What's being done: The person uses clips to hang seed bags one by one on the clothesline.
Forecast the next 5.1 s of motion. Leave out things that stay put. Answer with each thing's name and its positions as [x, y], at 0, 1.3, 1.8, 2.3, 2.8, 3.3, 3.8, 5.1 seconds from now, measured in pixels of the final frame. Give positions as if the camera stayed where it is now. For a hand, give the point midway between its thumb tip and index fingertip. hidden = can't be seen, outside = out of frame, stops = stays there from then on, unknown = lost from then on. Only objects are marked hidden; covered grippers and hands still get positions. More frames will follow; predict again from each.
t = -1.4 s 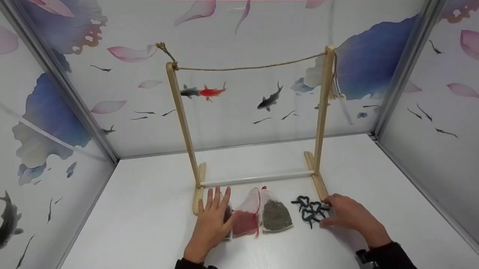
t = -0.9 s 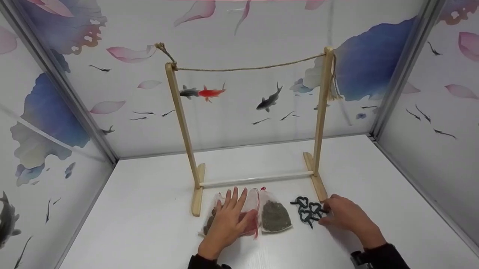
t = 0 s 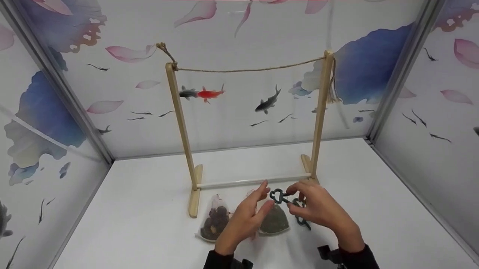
dark green clip: [279, 197] [272, 204] [267, 198] [273, 199] [280, 194] [288, 186] stops
left hand: [271, 191] [278, 206] [273, 200] [278, 203] [278, 202] [267, 203] [265, 215] [261, 214]
right hand: [292, 200] [285, 206] [284, 197] [285, 198] [289, 194] [299, 186] stops

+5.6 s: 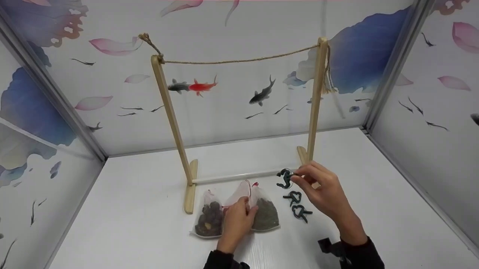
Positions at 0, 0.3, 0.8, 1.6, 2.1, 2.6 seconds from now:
mesh bag of green seeds: [264, 211] [264, 211] [266, 193] [281, 124] [280, 102] [287, 88]
dark green clip: [285, 178] [285, 178] [289, 175] [317, 75] [321, 44] [313, 37]
left hand: [257, 203] [259, 206] [267, 191] [280, 114] [280, 91] [286, 78]
right hand: [296, 179] [295, 180] [299, 176] [326, 74] [325, 36] [316, 26]

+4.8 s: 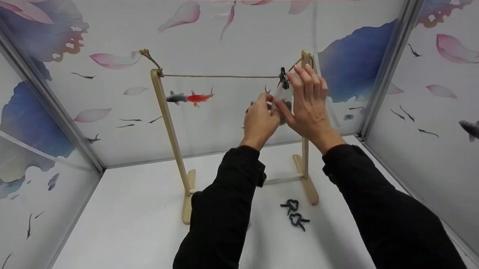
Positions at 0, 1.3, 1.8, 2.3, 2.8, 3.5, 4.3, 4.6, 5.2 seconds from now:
dark green clip: [298, 220] [298, 220] [298, 220] [295, 218] [293, 221] [280, 222] [276, 225] [276, 225] [273, 210]
left hand: [279, 106] [276, 198] [277, 209] [280, 216] [279, 221] [284, 222] [286, 227] [285, 225] [278, 212]
right hand: [286, 90] [297, 202] [302, 220] [303, 223] [302, 226] [291, 225] [287, 227] [286, 225] [284, 208]

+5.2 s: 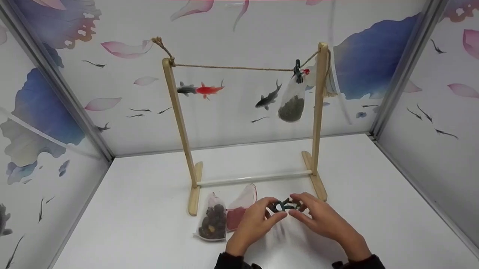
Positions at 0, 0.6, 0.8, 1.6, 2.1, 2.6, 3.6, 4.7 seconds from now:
mesh bag of red seeds: [239, 211] [239, 211] [239, 211] [239, 211] [239, 211] [248, 208] [249, 217] [259, 220]
dark green clip: [283, 206] [286, 205] [285, 206] [291, 201] stops
left hand: [285, 208] [289, 207] [291, 209] [285, 203] [257, 197] [246, 203] [244, 214] [258, 203]

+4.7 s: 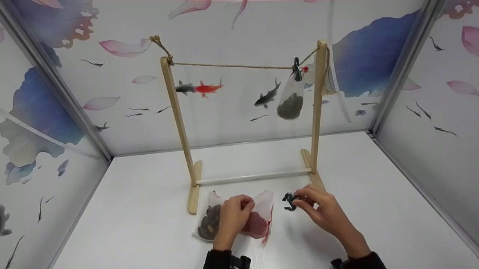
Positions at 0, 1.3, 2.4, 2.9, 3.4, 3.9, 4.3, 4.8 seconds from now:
mesh bag of red seeds: [257, 218] [255, 205] [252, 148] [252, 117] [245, 101] [247, 100] [249, 103] [252, 105]
dark green clip: [290, 201] [288, 200] [281, 134] [270, 82] [269, 62] [263, 71] [259, 77] [261, 80]
left hand: [257, 202] [256, 194] [253, 136] [251, 102] [241, 86] [244, 84] [250, 81] [253, 83]
right hand: [296, 201] [296, 201] [289, 136] [276, 80] [271, 56] [266, 64] [261, 70] [262, 73]

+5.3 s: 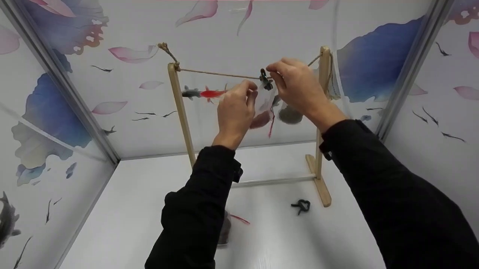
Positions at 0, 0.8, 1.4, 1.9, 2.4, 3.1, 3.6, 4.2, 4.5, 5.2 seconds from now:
dark green clip: [302, 206] [302, 206] [302, 206] [302, 206] [302, 206] [302, 208] [293, 214] [293, 218] [292, 219] [285, 227]
left hand: [259, 92] [257, 95] [258, 115] [260, 155] [266, 182] [273, 204] [277, 216] [277, 221] [277, 224] [276, 220]
right hand: [273, 74] [276, 80] [291, 113] [310, 159] [305, 192] [305, 210] [298, 218] [297, 221] [298, 224] [290, 229]

